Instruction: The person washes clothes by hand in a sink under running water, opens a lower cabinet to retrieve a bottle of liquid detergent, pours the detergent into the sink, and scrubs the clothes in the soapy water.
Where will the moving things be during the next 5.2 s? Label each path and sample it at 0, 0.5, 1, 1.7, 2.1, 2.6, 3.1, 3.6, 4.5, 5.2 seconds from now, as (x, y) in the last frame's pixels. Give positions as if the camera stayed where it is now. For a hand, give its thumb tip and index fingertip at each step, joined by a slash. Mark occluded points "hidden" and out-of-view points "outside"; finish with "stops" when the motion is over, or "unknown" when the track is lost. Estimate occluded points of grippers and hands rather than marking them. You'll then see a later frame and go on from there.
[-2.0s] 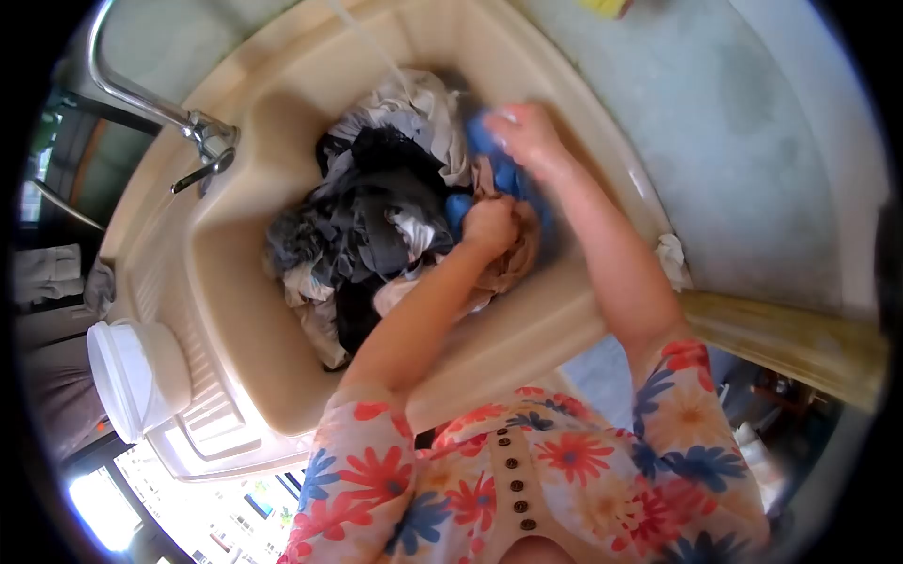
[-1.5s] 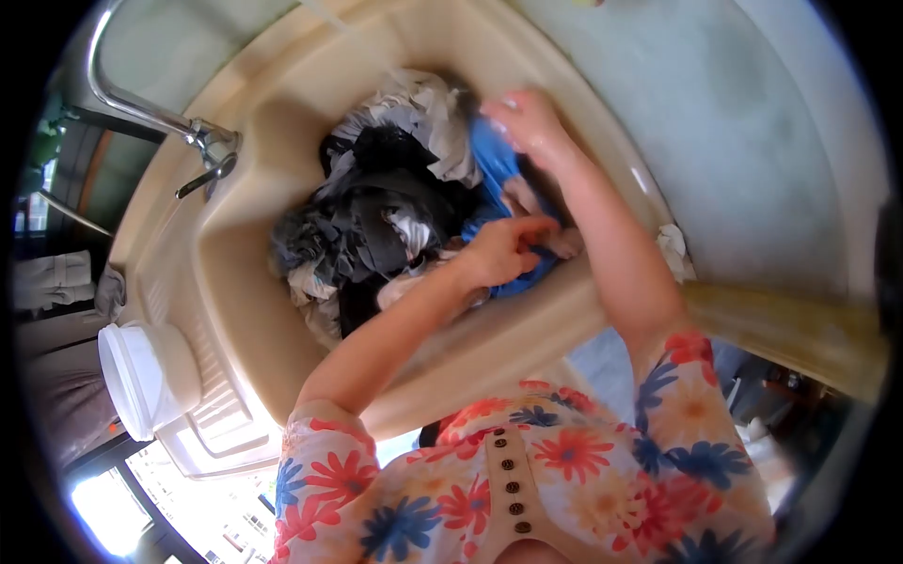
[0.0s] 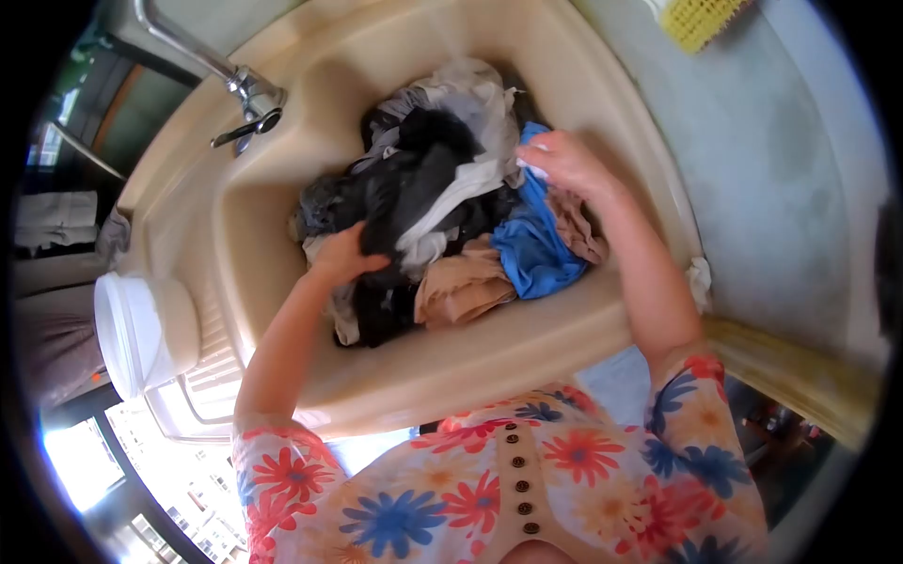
blue garment: (536, 247) (536, 247) (536, 247) (536, 247) (536, 247) (536, 247) (541, 199) (559, 216) stops
black garment: (430, 148) (430, 148) (430, 148) (446, 185) (463, 174) (450, 175) (457, 140) stops
light gray garment: (470, 102) (470, 102) (470, 102) (470, 102) (470, 102) (470, 102) (470, 102) (466, 78) (453, 128) (464, 76)
dark garment with white band: (430, 219) (458, 200) (357, 326) (356, 298) stops
small white soap bar: (533, 165) (520, 177) (501, 186) (531, 162) (543, 140) (544, 149) (553, 139) (559, 134) (542, 147) (543, 144)
left hand: (381, 262)/(364, 225) (440, 242)/(436, 201) (341, 330)/(355, 302) (401, 239)/(395, 209) (380, 212)/(376, 165) (495, 220)/(484, 213) (559, 256)/(577, 221) (513, 127)/(518, 110) (471, 192)/(462, 167) (499, 104)/(488, 91)
right hand: (520, 154)/(528, 167) (511, 166)/(519, 181) (488, 172)/(494, 188) (519, 151)/(521, 164) (530, 137)/(530, 152) (538, 132)/(535, 146) (549, 117)/(546, 139) (556, 113)/(556, 132) (531, 128)/(537, 154) (537, 125)/(537, 147)

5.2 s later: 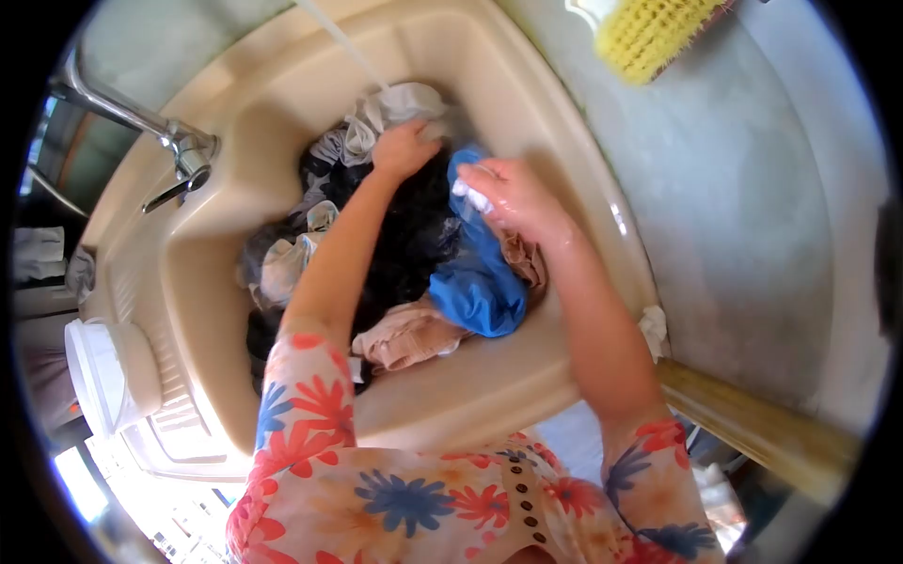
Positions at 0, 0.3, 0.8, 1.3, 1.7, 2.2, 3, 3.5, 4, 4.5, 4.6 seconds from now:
dark gray garment: (268, 244) (268, 244) (268, 244) (268, 244) (268, 244) (268, 244) (268, 244) (268, 244) (268, 244) (286, 252) (275, 263)
blue garment: (477, 279) (477, 279) (461, 248) (479, 188) (473, 186) (473, 186) (474, 224) (462, 279) stops
tan garment: (409, 336) (422, 350) (420, 328) (457, 289) (429, 248) (434, 322) (408, 344) stops
light gray garment: (399, 116) (394, 130) (394, 130) (394, 130) (394, 130) (394, 130) (394, 130) (416, 137) (412, 176) (442, 158) (451, 148)
white patterned cloth: (289, 261) (289, 261) (289, 261) (289, 261) (289, 261) (289, 261) (318, 240) (281, 296) stops
small white soap bar: (473, 195) (469, 189) (492, 169) (492, 158) (492, 174) (429, 153) hidden hidden hidden hidden hidden
left hand: (435, 145)/(425, 130) (460, 332)/(474, 292) (435, 297)/(434, 269) (484, 256)/(486, 185) (408, 221)/(420, 194) (441, 345)/(470, 321) (346, 276)/(343, 272) (360, 164)/(350, 142) (434, 300)/(452, 278) (283, 275)/(265, 245) (270, 286)/(253, 257)
right hand: (464, 174)/(467, 197) (460, 170)/(467, 186) (486, 148)/(497, 168) (491, 136)/(491, 155) (487, 153)/(485, 175) (419, 133)/(422, 152) (451, 249)/(457, 251) (425, 204)/(431, 205) (385, 199)/(390, 198) (429, 188)/(434, 186) (434, 183)/(437, 182)

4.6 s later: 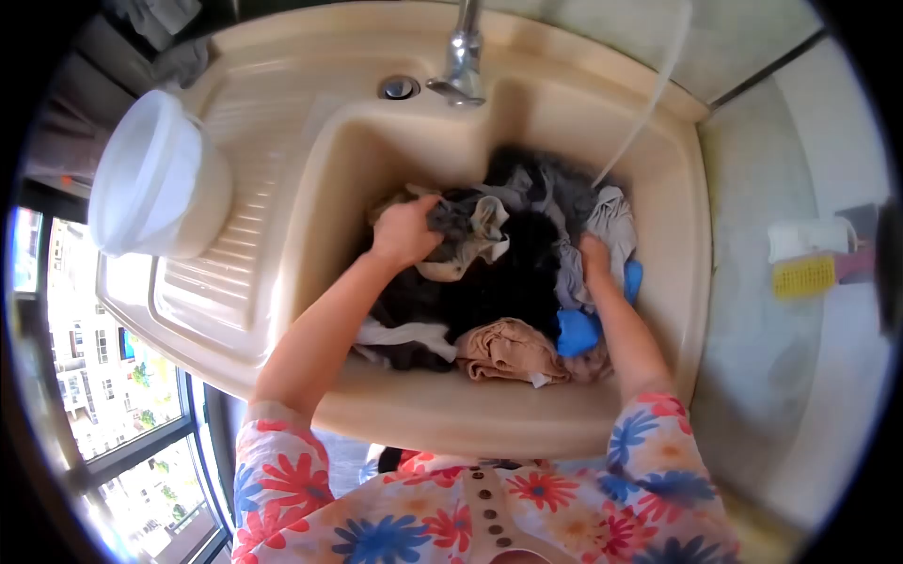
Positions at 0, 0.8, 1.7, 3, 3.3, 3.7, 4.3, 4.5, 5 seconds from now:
dark gray garment: (449, 219) (507, 205) (520, 207) (517, 194) (530, 211) (566, 215) (500, 260) (493, 259) (474, 237)
light gray garment: (610, 226) (616, 252) stops
left hand: (437, 235)/(434, 199) (460, 229)/(465, 205) (398, 221)/(400, 215) (358, 9)/(368, 23) (365, 39)/(370, 47) (361, 154)/(379, 135) (475, 238)/(450, 214) (451, 224)/(434, 213) (377, 175)/(386, 168)
right hand: (578, 240)/(578, 240) (536, 204)/(523, 192) (639, 203)/(633, 194) (715, 217)/(706, 218) (790, 204)/(773, 197) (737, 230)/(731, 228) (541, 231)/(542, 230) (548, 233)/(551, 229) (704, 198)/(707, 211)

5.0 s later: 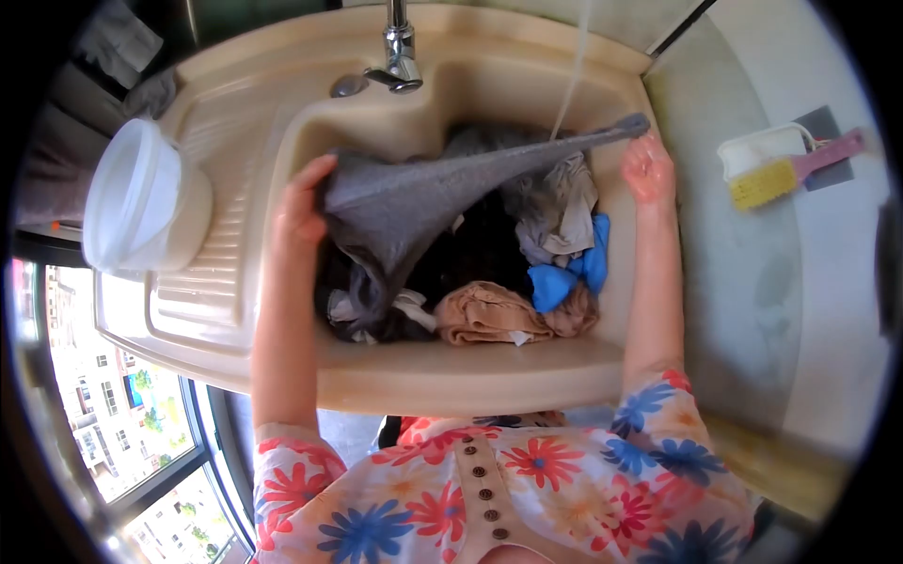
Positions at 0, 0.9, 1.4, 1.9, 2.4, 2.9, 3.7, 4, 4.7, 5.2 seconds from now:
dark gray garment: (423, 197) (402, 247) (341, 232) (416, 174) (451, 227) (468, 203) (484, 198) (484, 181) (480, 196) (524, 147)
light gray garment: (567, 204) (567, 204) (567, 204) (567, 204) (567, 204) (567, 204) (568, 189) (576, 181) stops
left hand: (332, 160)/(340, 153) (271, 305)/(268, 303) (127, 244)/(125, 236) (182, 230)/(186, 195) (388, 329)/(394, 323) (429, 215)/(419, 208) (435, 293)/(428, 287) (451, 261)/(447, 250) (460, 205)/(450, 202) (467, 172)/(461, 173)
right hand: (648, 134)/(653, 145) (524, 201)/(519, 193) (521, 138)/(531, 143) (683, 69)/(686, 86) (442, 248)/(437, 243) (505, 178)/(506, 173) (564, 194)/(561, 196) (462, 225)/(456, 224) (501, 181)/(504, 168) (620, 160)/(614, 167)

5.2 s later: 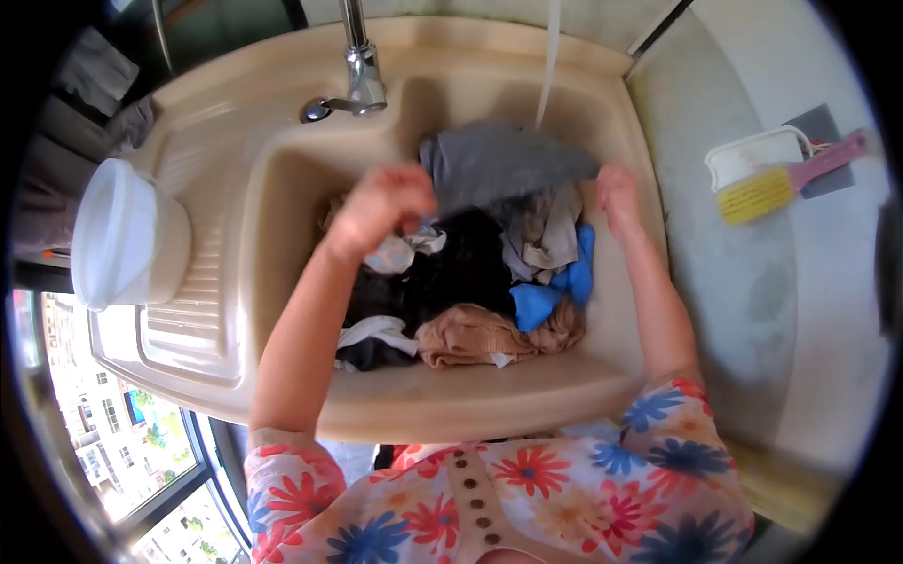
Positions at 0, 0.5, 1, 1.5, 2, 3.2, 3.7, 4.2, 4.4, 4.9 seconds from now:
dark gray garment: (497, 166) (471, 207) (482, 199) (491, 228) (485, 234) (485, 210) (473, 228) (497, 206) (504, 193) (486, 189)
left hand: (432, 202)/(426, 204) (429, 297)/(423, 294) (463, 232)/(459, 225) (449, 341)/(454, 332) (441, 292)/(439, 274) (425, 312)/(418, 304) (423, 312)/(416, 302) (451, 267)/(439, 243) (488, 247)/(472, 209) (449, 219)/(456, 211)
right hand: (602, 170)/(595, 178) (520, 175)/(517, 173) (526, 193)/(518, 187) (525, 199)/(519, 191) (512, 217)/(502, 209) (448, 252)/(443, 250) (512, 248)/(508, 215) (550, 190)/(552, 179) (557, 208)/(557, 188) (430, 243)/(442, 238)

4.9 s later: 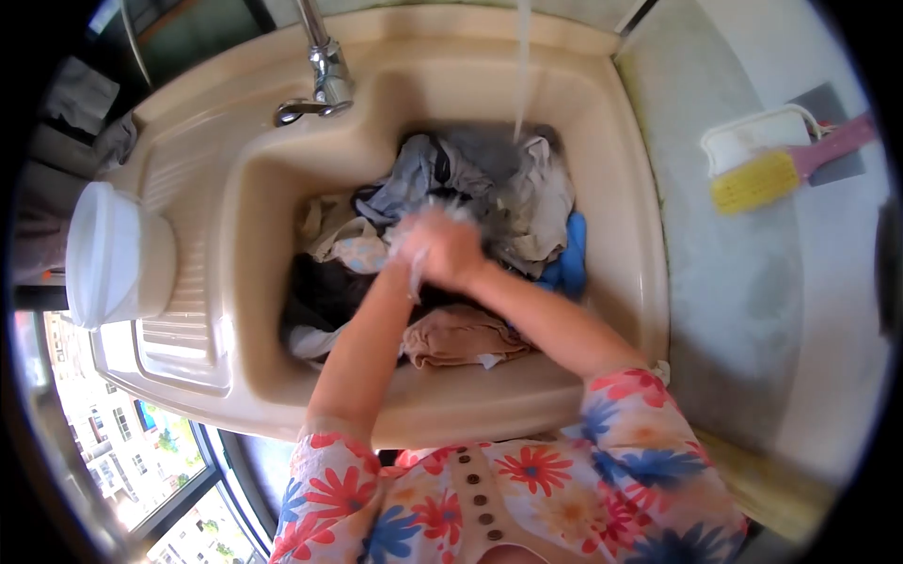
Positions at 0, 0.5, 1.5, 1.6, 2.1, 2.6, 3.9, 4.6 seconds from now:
dark gray garment: (466, 183) (460, 189) (459, 166) (447, 164) (467, 158) (471, 225) (469, 203) (472, 294)
light gray garment: (536, 204) (536, 204) (536, 204) (536, 204) (536, 204) (520, 240) (527, 233) (550, 294)
left hand: (430, 216)/(438, 207) (442, 194)/(450, 193) (413, 193)/(421, 198) (413, 191)/(407, 187) (453, 204)/(451, 173) (457, 290)/(446, 257) (457, 187)/(452, 151) (439, 303)/(445, 279)
right hand: (405, 245)/(419, 239) (483, 159)/(490, 170) (419, 174)/(430, 168) (470, 144)/(482, 138) (505, 162)/(511, 144) (491, 273)/(503, 271) (500, 174)/(513, 161) (489, 308)/(500, 304)

